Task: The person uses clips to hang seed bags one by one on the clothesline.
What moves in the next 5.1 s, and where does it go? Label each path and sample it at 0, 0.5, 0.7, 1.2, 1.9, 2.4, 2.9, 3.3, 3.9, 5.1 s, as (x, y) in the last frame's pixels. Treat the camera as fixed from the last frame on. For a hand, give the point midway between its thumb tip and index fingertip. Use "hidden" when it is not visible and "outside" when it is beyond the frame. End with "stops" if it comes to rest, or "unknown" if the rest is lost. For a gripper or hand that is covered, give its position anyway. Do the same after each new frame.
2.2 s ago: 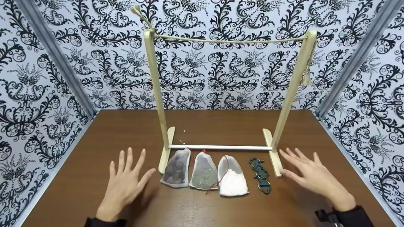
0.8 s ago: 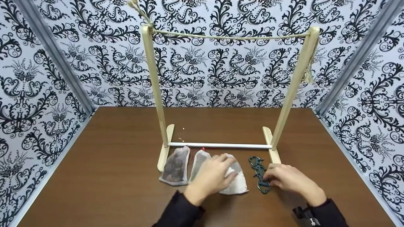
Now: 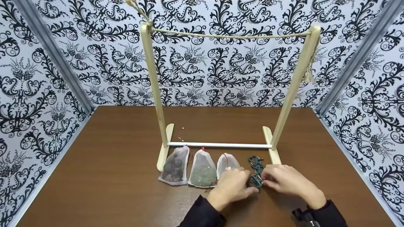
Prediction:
mesh bag of white seeds: (227, 163) (227, 163) (227, 163) (227, 163) (227, 163) (227, 163) (227, 163) (227, 163) (227, 163) (236, 176)
green plastic clip: (256, 182) (252, 176) (251, 174) (250, 171) (254, 166) (255, 166) (255, 164) (257, 162) stops
left hand: (253, 187) (251, 181) (251, 179) (250, 174) (253, 168) (254, 168) (254, 168) (234, 155) (226, 165) (224, 171)
right hand: (264, 184) (263, 181) (263, 179) (258, 174) (260, 167) (261, 168) (262, 167) (266, 164) stops

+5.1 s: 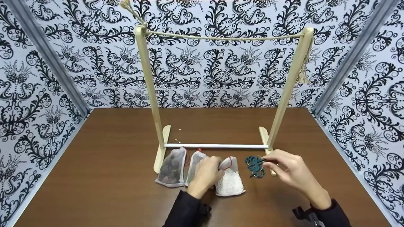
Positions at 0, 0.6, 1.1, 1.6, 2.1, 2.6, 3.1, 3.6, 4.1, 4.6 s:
mesh bag of white seeds: (230, 177) (232, 170) (235, 151) (247, 113) (256, 83) (257, 77) (259, 74) (263, 75) (264, 73) (269, 76)
green plastic clip: (255, 163) (257, 160) (268, 140) (284, 103) (295, 42) (289, 43) (283, 49) (280, 51) stops
left hand: (221, 172) (230, 162) (233, 144) (243, 105) (251, 77) (254, 68) (256, 64) (261, 66) (262, 64) (267, 69)
right hand: (264, 164) (267, 162) (278, 142) (299, 107) (311, 44) (301, 43) (297, 51) (294, 51) (293, 52) (289, 52)

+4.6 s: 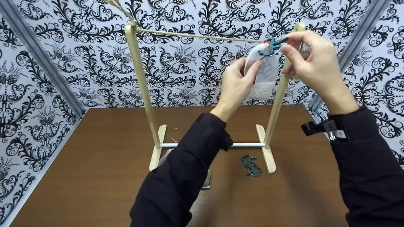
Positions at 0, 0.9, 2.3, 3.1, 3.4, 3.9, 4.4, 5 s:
green plastic clip: (254, 170) (254, 170) (254, 170) (254, 170) (252, 171) (251, 174) (250, 175) (246, 179)
left hand: (262, 65) (260, 70) (239, 137) (247, 172) (246, 176) (244, 179) stops
right hand: (283, 47) (283, 52) (258, 146) (255, 174) (256, 176) (255, 178) (254, 179) (250, 181)

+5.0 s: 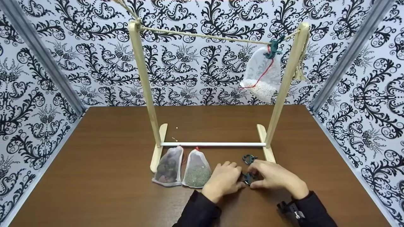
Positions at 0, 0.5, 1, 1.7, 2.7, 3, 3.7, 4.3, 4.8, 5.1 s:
mesh bag of green seeds: (197, 170) (197, 170) (197, 170) (197, 170) (197, 170) (197, 170) (197, 170) (198, 169) (204, 161) (205, 153)
green plastic clip: (248, 178) (247, 178) (242, 176) (225, 161) (194, 148) (192, 149) (186, 152) (183, 149) (184, 145) (182, 143)
left hand: (243, 181) (241, 181) (236, 178) (220, 161) (188, 150) (188, 153) (181, 153) (178, 151) (177, 147) (177, 145)
right hand: (251, 181) (250, 180) (245, 179) (228, 164) (206, 159) (203, 164) (205, 166) (203, 161) (208, 152) (211, 145)

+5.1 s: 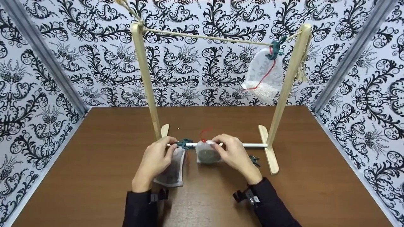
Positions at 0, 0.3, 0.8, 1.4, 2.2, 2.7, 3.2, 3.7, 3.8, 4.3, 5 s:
mesh bag of green seeds: (208, 153) (211, 147) (218, 137) (224, 115) (226, 78) (233, 68) (232, 65) (232, 66) (234, 66) (234, 67) (235, 72)
green plastic clip: (184, 144) (185, 141) (191, 138) (192, 117) (199, 77) (210, 59) (221, 40) (225, 37) (227, 38) (231, 44) (231, 51)
left hand: (178, 146) (178, 144) (184, 139) (184, 118) (191, 78) (201, 60) (210, 40) (211, 35) (214, 36) (223, 40) (226, 45)
right hand: (212, 146) (217, 140) (224, 129) (232, 106) (236, 67) (244, 57) (245, 53) (244, 52) (245, 51) (244, 51) (242, 58)

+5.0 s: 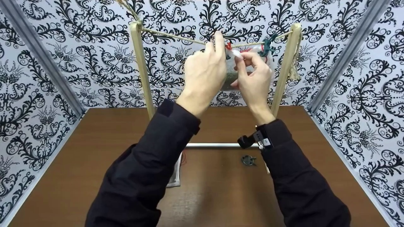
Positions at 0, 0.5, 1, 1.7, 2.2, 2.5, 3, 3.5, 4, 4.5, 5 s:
mesh bag of green seeds: (230, 71) (229, 77) (229, 81) (221, 80) stops
green plastic clip: (248, 161) (248, 161) (248, 161) (248, 161) (248, 161) (248, 161) (248, 161) (247, 160) (244, 163) (237, 166) (230, 166)
left hand: (222, 45) (224, 54) (226, 66) (226, 88) (226, 103) (234, 127) (235, 148) (233, 157) (230, 165) (226, 167) (227, 172)
right hand: (237, 58) (233, 64) (232, 69) (235, 79) (243, 96) (246, 123) (249, 149) (249, 162) (248, 166) (243, 169) (238, 168)

